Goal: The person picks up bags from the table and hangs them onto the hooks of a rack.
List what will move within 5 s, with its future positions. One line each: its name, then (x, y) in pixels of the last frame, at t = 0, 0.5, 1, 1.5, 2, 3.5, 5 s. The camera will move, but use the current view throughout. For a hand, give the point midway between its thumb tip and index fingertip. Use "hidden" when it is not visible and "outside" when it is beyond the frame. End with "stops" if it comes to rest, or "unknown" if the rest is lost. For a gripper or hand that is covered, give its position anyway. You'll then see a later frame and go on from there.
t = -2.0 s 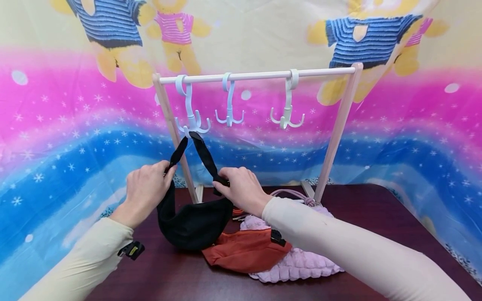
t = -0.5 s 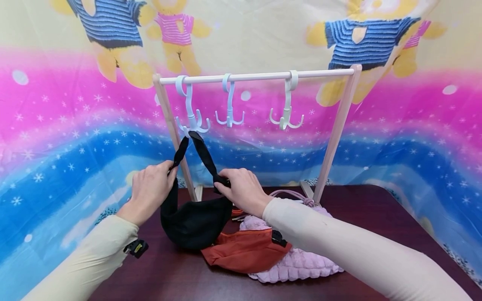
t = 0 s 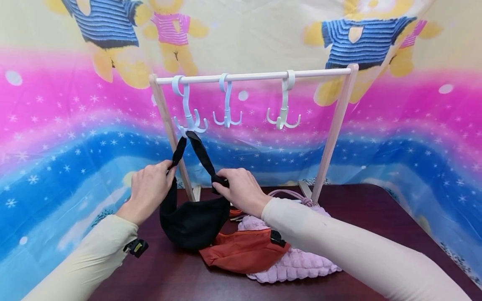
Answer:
left hand: (177, 168) (176, 168) (175, 167) (174, 165) (174, 165) (170, 168) (185, 183)
right hand: (215, 181) (216, 181) (216, 181) (217, 181) (219, 184) (232, 184) (248, 198)

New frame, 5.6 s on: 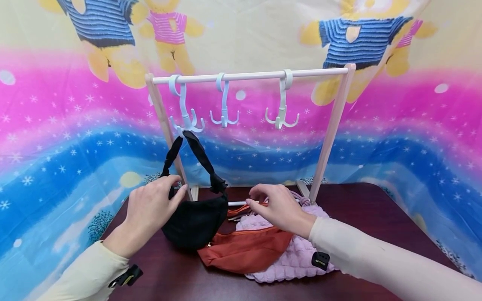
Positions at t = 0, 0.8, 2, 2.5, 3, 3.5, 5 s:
left hand: (186, 186) (191, 192) (202, 201) (206, 209) (209, 221) (212, 234) (215, 226)
right hand: (249, 201) (252, 204) (259, 211) (262, 212) (267, 214) (268, 216) (272, 213)

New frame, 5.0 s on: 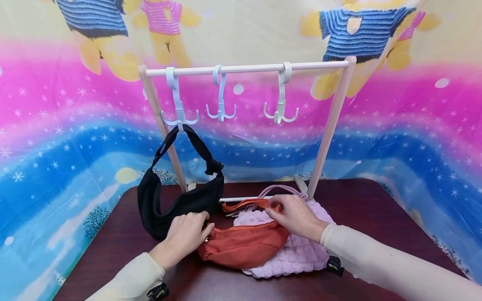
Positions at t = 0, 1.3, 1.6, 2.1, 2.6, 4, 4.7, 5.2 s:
rust-orange sling bag: (242, 245) (242, 245) (242, 245) (242, 245) (245, 241) (251, 260) stops
pink quilted bag: (294, 247) (294, 247) (294, 247) (294, 247) (299, 246) (309, 263) stops
left hand: (213, 223) (209, 214) (211, 212) (219, 207) (219, 210) (223, 223) stops
right hand: (270, 209) (274, 203) (274, 204) (274, 205) (278, 210) (287, 226) stops

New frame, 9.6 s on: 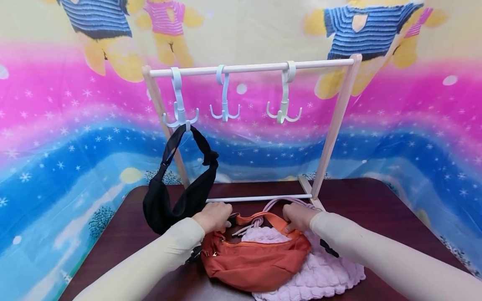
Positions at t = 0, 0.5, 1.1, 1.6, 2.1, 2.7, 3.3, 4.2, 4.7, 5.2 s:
left hand: (231, 224) (239, 222) (239, 222) (236, 224) (234, 221) (233, 219) (230, 217) (226, 216) (225, 211) (222, 208)
right hand: (290, 229) (291, 229) (289, 230) (289, 230) (289, 230) (291, 228) (292, 225) (295, 217) (295, 217) (290, 215)

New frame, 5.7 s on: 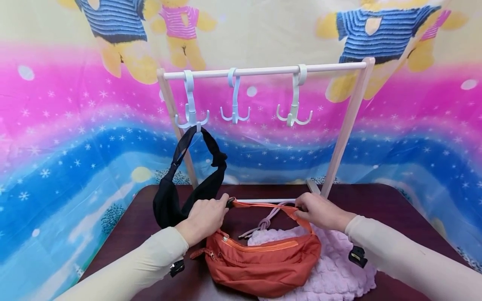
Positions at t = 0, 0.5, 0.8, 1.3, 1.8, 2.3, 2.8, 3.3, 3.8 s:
rust-orange sling bag: (263, 266) (262, 265) (261, 264) (261, 263) (260, 258) (259, 254) (258, 252) (258, 250) (258, 247)
left hand: (228, 208) (227, 205) (228, 203) (227, 200) (225, 195) (225, 192) (224, 191) (224, 188) (225, 185)
right hand: (298, 217) (297, 213) (298, 211) (297, 207) (296, 202) (296, 197) (296, 197) (294, 190) (295, 189)

